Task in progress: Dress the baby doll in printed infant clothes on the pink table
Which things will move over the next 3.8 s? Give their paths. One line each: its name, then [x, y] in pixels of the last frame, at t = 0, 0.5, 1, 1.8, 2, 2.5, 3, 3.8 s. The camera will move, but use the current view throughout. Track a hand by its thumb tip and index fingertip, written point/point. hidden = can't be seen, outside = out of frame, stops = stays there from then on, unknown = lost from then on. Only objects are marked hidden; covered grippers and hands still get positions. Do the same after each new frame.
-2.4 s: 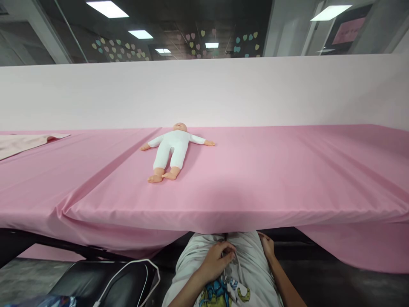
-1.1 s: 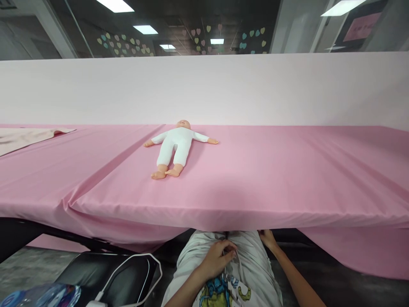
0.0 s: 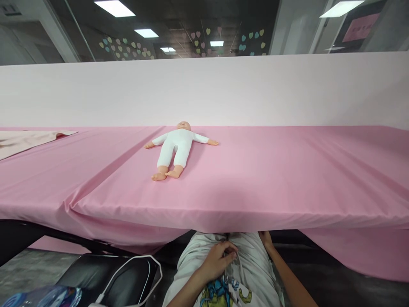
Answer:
right hand: [258, 230]/[257, 233] [260, 233]/[258, 236] [261, 237]/[256, 235] [260, 237]/[259, 235] [258, 238]/[255, 234] [260, 235]/[255, 231] stops

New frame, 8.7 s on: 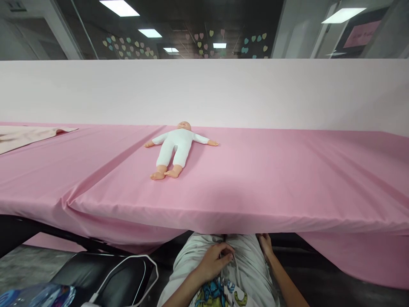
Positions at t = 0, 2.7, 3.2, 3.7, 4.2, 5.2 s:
white printed infant shirt: hidden hidden hidden [328, 170] [293, 180] [272, 147]
white printed infant pants: hidden hidden hidden [327, 186] [296, 192] [295, 189]
left hand: [234, 254]/[235, 255] [235, 255]/[236, 255] [235, 252]/[236, 253] [234, 253]/[236, 253] [243, 260]/[248, 262] [205, 134]/[206, 134]

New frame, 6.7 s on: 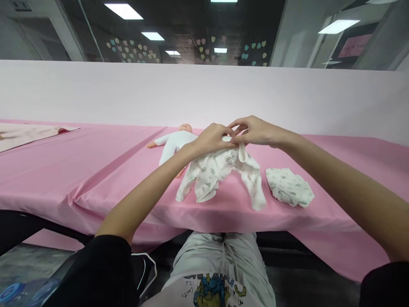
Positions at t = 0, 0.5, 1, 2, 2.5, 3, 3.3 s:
white printed infant shirt: [220, 164] [217, 170] [228, 159] [238, 180] [227, 172] [225, 160] [226, 160]
left hand: [238, 146]/[236, 146] [236, 154]/[233, 151] [211, 139]/[219, 142] [200, 145]/[206, 137] [200, 158]/[206, 157] [207, 146]/[204, 149] [203, 145]/[202, 146]
right hand: [231, 143]/[227, 136] [237, 157]/[230, 146] [260, 141]/[253, 140] [266, 140]/[267, 140] [247, 155]/[247, 154] [243, 150]/[244, 150] [249, 149]/[252, 150]

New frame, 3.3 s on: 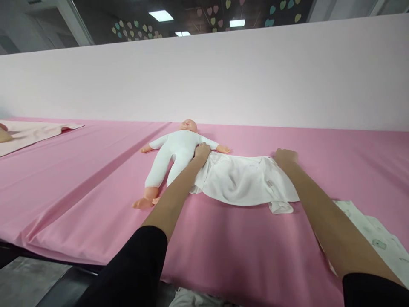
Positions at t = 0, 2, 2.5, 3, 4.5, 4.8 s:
baby doll with white body: [177, 148] [182, 143] [245, 166] [246, 173] [242, 169] [243, 172]
white printed infant shirt: [242, 179] [205, 183] [205, 183] [205, 183] [204, 173] [200, 173]
left hand: [210, 149]/[209, 150] [172, 129]/[179, 135] [230, 152]/[230, 150] [227, 168]/[226, 159] [210, 145]/[211, 138] [205, 144]/[209, 140]

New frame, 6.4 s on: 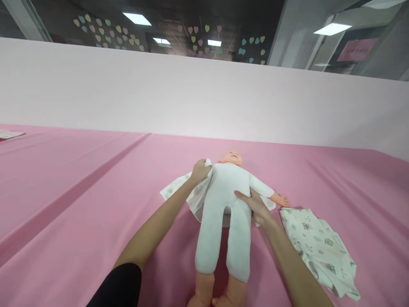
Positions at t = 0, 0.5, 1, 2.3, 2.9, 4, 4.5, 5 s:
baby doll with white body: [229, 194] [226, 202] [227, 207] [224, 198] [216, 195] hidden [221, 204] [219, 199]
white printed infant shirt: [198, 194] [202, 198] [217, 190] [213, 183] [214, 184] hidden [220, 187] [218, 186]
left hand: [211, 167]/[210, 164] [227, 170]/[227, 159] [255, 197]/[261, 193] [247, 170]/[244, 165] [235, 168]/[240, 161] unknown
right hand: [235, 191]/[238, 186] [231, 195]/[232, 189] [241, 193]/[236, 191] [234, 171]/[232, 171] [261, 160]/[255, 155] [234, 186]/[225, 182] [229, 172]/[229, 175] [217, 174]/[216, 164]

